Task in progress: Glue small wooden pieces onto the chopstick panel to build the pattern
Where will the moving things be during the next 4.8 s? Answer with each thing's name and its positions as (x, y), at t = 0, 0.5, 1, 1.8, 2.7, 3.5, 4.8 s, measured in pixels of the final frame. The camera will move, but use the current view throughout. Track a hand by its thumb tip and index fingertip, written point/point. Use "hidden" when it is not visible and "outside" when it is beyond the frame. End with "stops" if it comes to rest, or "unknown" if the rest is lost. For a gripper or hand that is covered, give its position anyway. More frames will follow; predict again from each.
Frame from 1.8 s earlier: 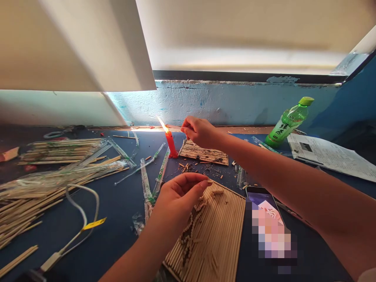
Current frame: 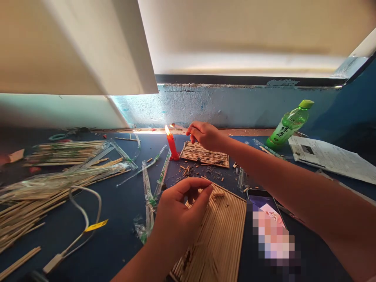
translucent hot glue stick: (181, 129) (213, 162) (212, 169) (219, 160) (225, 164) (225, 167) (225, 167)
small wooden piece: (211, 185) (200, 169) (201, 165) (203, 169) (211, 186) (218, 192) (215, 193)
left hand: (211, 188)/(211, 187) (199, 171)/(196, 171) (201, 169)/(197, 168) (202, 170)/(198, 171) (210, 188)/(212, 189) (217, 194)/(218, 194) (210, 194)/(215, 195)
right hand: (190, 129)/(189, 137) (227, 160)/(227, 168) (224, 170)/(225, 180) (229, 162)/(228, 170) (229, 170)/(231, 171) (223, 198)/(221, 194) (223, 204)/(218, 204)

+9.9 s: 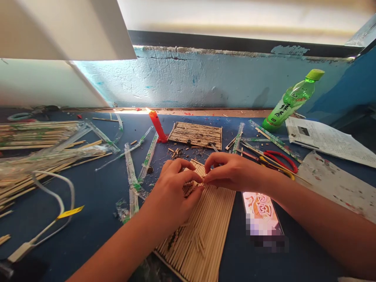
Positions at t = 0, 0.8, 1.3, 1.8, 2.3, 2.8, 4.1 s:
left hand: (199, 185)/(203, 185) (194, 175)/(199, 174) (195, 177)/(200, 179) (194, 180)/(199, 182) (194, 180)/(200, 182) stops
right hand: (211, 184)/(207, 185) (212, 184)/(207, 185) (212, 181)/(207, 188) (203, 188)/(213, 188) (206, 185)/(210, 189) stops

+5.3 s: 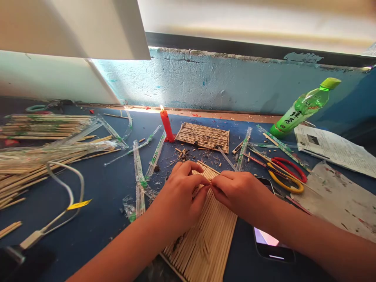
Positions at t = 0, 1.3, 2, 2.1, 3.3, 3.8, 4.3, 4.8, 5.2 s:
translucent hot glue stick: (227, 158) (227, 158) (227, 158) (227, 158) (237, 125) (251, 159) (232, 104) (173, 106) (167, 107)
small wooden piece: (203, 248) hidden (214, 178) (208, 171) (208, 170) (209, 172) (207, 171) (206, 172) (210, 176)
left hand: (204, 185)/(211, 188) (203, 181)/(208, 183) (215, 181)/(220, 178) (211, 176)/(212, 172) (210, 172)/(207, 167) (213, 177)/(209, 173) (210, 173)/(205, 173) (207, 176)/(208, 171) (208, 179)/(210, 179)
right hand: (217, 187)/(218, 193) (226, 248)/(215, 251) (222, 180)/(219, 178) (226, 163)/(225, 161) (245, 134)/(238, 134) (257, 172)/(252, 173) (239, 113)/(232, 115) (185, 109)/(183, 111) (176, 107)/(177, 111)

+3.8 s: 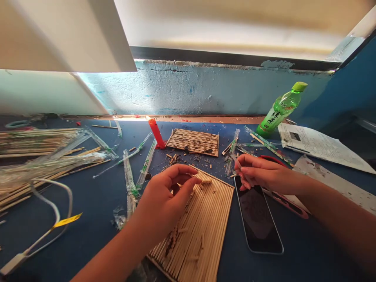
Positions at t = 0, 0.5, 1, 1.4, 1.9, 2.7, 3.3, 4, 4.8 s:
translucent hot glue stick: (234, 159) (212, 111) (160, 116) (155, 117) stops
small wooden piece: (197, 175) (194, 175) (193, 176) (196, 178) (197, 179) (179, 161) (186, 167) (194, 173) (192, 172)
left hand: (200, 179)/(197, 176) (196, 176)/(192, 177) (194, 179)/(196, 175) (195, 182)/(198, 182) (196, 182)/(198, 182) (180, 160)/(179, 161) (187, 165)/(181, 162) (198, 176)/(193, 173) (194, 175)/(196, 171)
right hand: (241, 170)/(237, 172) (220, 118)/(215, 120) (171, 117)/(169, 119) (163, 116)/(163, 119) stops

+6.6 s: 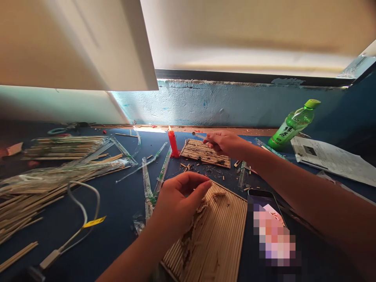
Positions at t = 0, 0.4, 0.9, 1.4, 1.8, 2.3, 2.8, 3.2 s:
translucent hot glue stick: (200, 136) (217, 165) (213, 173) (213, 169) (212, 173) (223, 152) (224, 162) (225, 163)
small wooden piece: (211, 182) (201, 169) (203, 171) (204, 170) (203, 171) (203, 173) (215, 195) (219, 199)
left hand: (213, 183)/(210, 184) (203, 171)/(198, 170) (204, 172)/(199, 171) (206, 171)/(200, 172) (204, 171)/(199, 171) (205, 172)/(200, 173) (215, 198)/(214, 200) (218, 202)/(219, 206)
right hand: (206, 135)/(204, 145) (227, 167)/(227, 173) (223, 174)/(223, 182) (224, 170)/(222, 178) (223, 176)/(222, 180) (230, 159)/(229, 164) (227, 166)/(229, 166) (225, 168)/(229, 167)

